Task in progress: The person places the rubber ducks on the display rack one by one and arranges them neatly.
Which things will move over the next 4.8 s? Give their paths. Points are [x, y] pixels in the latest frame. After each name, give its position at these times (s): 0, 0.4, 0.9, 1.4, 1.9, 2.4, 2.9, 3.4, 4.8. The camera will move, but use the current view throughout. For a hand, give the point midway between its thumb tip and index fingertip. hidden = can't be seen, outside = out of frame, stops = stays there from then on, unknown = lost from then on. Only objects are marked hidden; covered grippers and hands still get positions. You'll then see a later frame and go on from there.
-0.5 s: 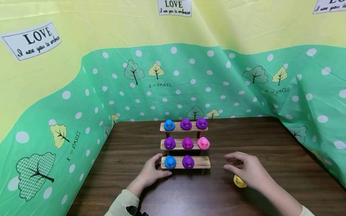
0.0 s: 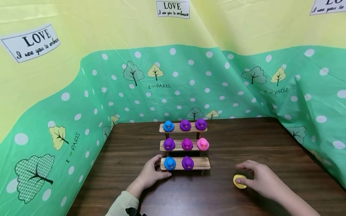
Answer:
yellow rubber duck: [240, 182] [239, 182] [239, 181] [239, 180] [239, 180] [238, 179] [234, 174] [223, 169] [205, 164]
right hand: [241, 175] [244, 185] [240, 183] [241, 183] [242, 183] [241, 182] [238, 176] [228, 171] [210, 165]

